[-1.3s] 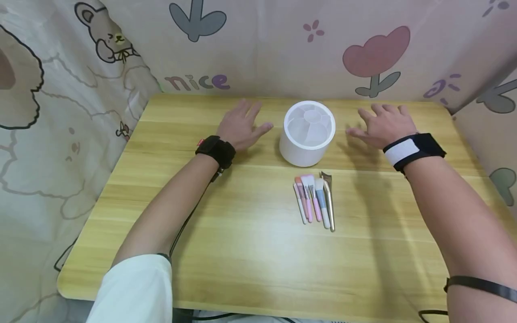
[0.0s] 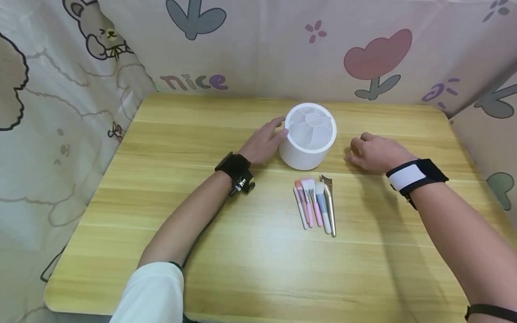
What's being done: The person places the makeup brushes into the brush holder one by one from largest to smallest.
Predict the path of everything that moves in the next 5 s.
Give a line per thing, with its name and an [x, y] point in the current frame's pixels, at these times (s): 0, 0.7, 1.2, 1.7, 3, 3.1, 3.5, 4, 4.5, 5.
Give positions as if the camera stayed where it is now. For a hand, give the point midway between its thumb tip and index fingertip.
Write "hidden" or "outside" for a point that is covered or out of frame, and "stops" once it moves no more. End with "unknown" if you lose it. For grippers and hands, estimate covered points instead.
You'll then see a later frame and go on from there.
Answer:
large gold makeup brush: [330, 205] [330, 205] [330, 204] [333, 202] [329, 168] [328, 166] [327, 153] [350, 118] [370, 99] [356, 102]
right hand: [357, 154] [345, 180] [342, 195] [341, 194] [332, 173] [330, 170] [334, 152] [358, 113] [376, 95] [361, 103]

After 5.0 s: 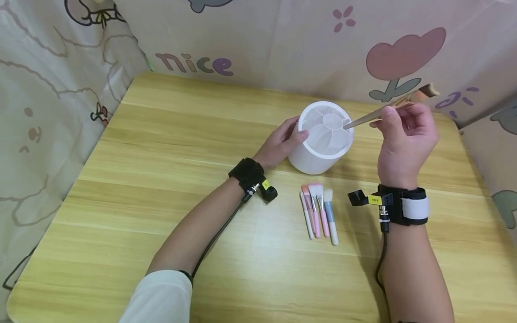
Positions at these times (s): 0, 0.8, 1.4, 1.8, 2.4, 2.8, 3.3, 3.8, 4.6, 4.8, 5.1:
large gold makeup brush: [392, 108] [375, 110] [361, 113] [358, 118] [353, 128] [356, 136] stops
right hand: [396, 109] [377, 111] [367, 113] [360, 118] [360, 117] [370, 115] [383, 133] [362, 186] [352, 194] [342, 198] [341, 211]

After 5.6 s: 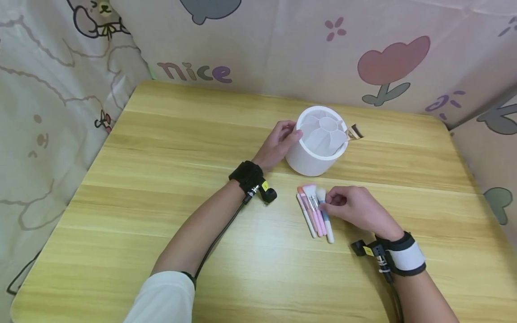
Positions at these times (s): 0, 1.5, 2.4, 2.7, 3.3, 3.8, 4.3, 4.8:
large gold makeup brush: [350, 135] [350, 122] [334, 111] [324, 110] [312, 111] stops
blue and white makeup brush: [326, 215] [345, 191] [348, 183] [349, 180] [348, 164] [347, 150] [343, 142] [338, 135]
right hand: [330, 210] [345, 185] [351, 176] [351, 174] [355, 158] [356, 145] unknown

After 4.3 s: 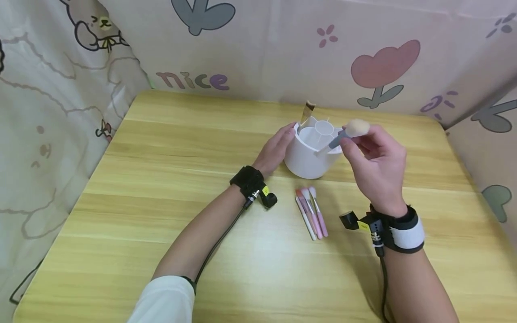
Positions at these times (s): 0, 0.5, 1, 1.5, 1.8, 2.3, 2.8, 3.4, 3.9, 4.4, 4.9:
blue and white makeup brush: [337, 144] [332, 137] [322, 138] [317, 140] [318, 141] [315, 142] stops

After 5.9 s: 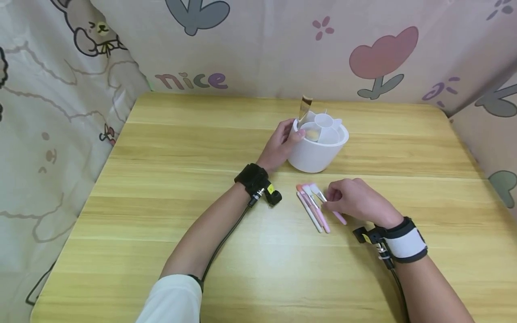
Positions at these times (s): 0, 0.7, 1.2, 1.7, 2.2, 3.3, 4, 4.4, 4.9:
pink makeup brush with pink-tipped bristles: [329, 204] [327, 203] [327, 187] [328, 179] hidden [353, 138] [356, 132] [358, 126] [347, 124]
right hand: [332, 209] [331, 208] [331, 190] [331, 180] unknown

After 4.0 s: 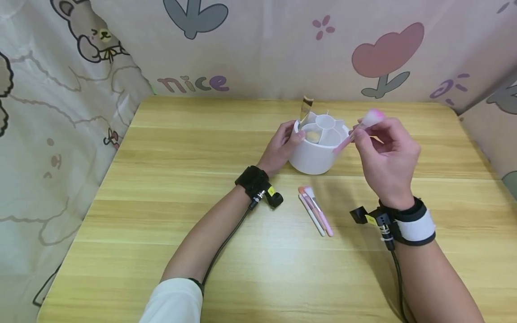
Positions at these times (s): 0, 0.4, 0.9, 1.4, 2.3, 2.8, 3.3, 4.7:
pink makeup brush with pink-tipped bristles: [356, 133] [358, 127] [347, 126] [336, 132] [333, 136] [335, 135] hidden [322, 140]
right hand: [367, 126] [369, 118] [355, 121] [343, 131] [342, 136] [343, 135] unknown

